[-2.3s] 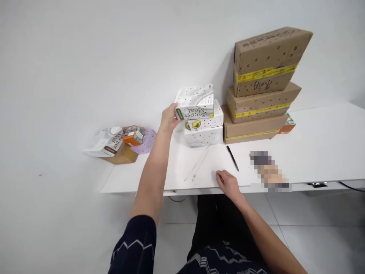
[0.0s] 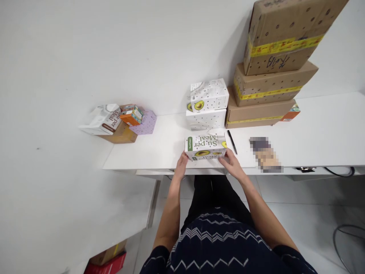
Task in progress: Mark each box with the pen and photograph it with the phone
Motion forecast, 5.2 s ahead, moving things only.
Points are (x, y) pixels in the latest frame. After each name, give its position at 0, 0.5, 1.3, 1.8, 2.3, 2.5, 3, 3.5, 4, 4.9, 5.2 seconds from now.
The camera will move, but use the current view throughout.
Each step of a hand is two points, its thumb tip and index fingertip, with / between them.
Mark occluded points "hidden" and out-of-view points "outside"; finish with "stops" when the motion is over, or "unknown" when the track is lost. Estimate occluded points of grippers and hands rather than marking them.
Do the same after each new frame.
black pen: (232, 142) (232, 142) (232, 142) (232, 142) (232, 142) (232, 142) (230, 140) (251, 146) (224, 134) stops
right hand: (221, 155)/(220, 145) (220, 157)/(222, 146) (222, 151)/(222, 142) (223, 149)/(218, 145) (226, 150)/(223, 145) (230, 149)/(226, 147) (230, 148)/(232, 149) (232, 141)/(236, 141) (212, 133)/(212, 133) stops

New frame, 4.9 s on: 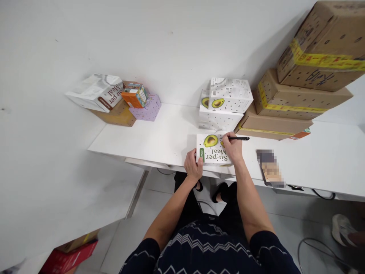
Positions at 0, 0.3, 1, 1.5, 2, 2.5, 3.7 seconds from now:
black pen: (236, 138) (236, 138) (264, 143) (236, 149) stops
smartphone with patterned case: (270, 167) (270, 167) (270, 167) (270, 167) (269, 165) (263, 175) (228, 165)
right hand: (225, 137)/(224, 140) (225, 137)/(224, 140) (249, 142)/(247, 144) (246, 155)/(251, 151) (260, 167)/(275, 165) (275, 174)/(253, 166) (239, 158)/(218, 153)

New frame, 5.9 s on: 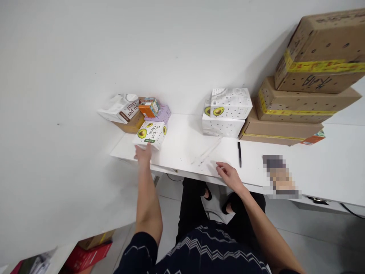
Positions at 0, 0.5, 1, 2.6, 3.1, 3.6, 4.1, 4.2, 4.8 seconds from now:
medium white avocado Super Meal box: (230, 104) (232, 108) (233, 113) (219, 159) (218, 162) (217, 160) stops
right hand: (217, 168)/(215, 165) (221, 169)/(218, 171) (249, 125)/(248, 118) (240, 169)/(238, 159) (238, 177)/(234, 168) (236, 172)/(234, 167) (235, 169)/(233, 163) (236, 171)/(233, 164) (234, 173)/(233, 164)

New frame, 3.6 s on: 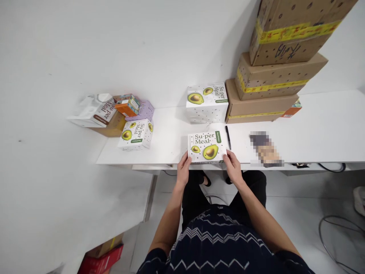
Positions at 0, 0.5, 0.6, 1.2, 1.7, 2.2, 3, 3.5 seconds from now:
black pen: (228, 138) (228, 138) (228, 138) (228, 138) (229, 135) (277, 129) (229, 135) (227, 135)
left hand: (190, 158)/(189, 150) (190, 155)/(189, 147) (190, 157)/(188, 148) (192, 160)/(188, 151) (194, 160)/(184, 150) (205, 153)/(201, 146) (211, 153)/(209, 145) (211, 153)/(209, 145)
right hand: (225, 155)/(223, 151) (224, 152)/(222, 147) (225, 154)/(222, 148) (224, 156)/(222, 148) (230, 142)/(232, 144) (253, 135)/(256, 133) (216, 139)/(215, 140) (215, 140)/(214, 140)

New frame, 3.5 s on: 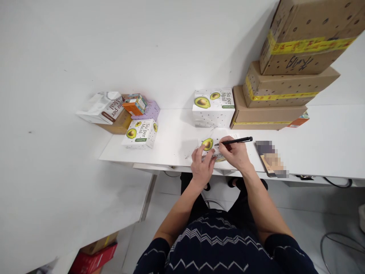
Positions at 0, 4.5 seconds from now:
smartphone with patterned case: (271, 159) (226, 168)
right hand: (220, 145)/(219, 146) (237, 161)/(216, 158)

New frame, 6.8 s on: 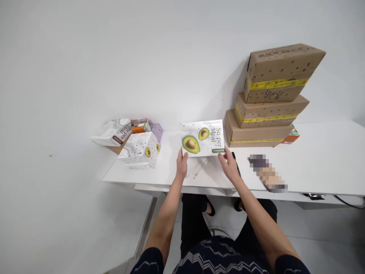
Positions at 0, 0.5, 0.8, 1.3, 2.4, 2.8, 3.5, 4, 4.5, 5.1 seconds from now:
large white avocado Super Meal box: (203, 139) (207, 158) (207, 158) (210, 158) (213, 159) (213, 160) (212, 159) stops
black pen: (236, 161) (236, 161) (236, 161) (236, 161) (236, 161) (244, 162) (262, 164) (252, 164) (243, 155) (236, 153)
left hand: (187, 156)/(185, 150) (187, 180)/(186, 176) (180, 174)/(180, 172) (180, 165)/(185, 164) (192, 182)/(193, 184) (187, 181)/(190, 174) (223, 181)/(227, 171) stops
right hand: (220, 154)/(222, 145) (225, 181)/(227, 169) (229, 182)/(230, 171) (237, 176)/(232, 166) (233, 180)/(231, 175) (240, 172)/(244, 168) (256, 166)/(259, 173) (236, 153)/(234, 149) (232, 149)/(231, 154) (229, 149)/(228, 153)

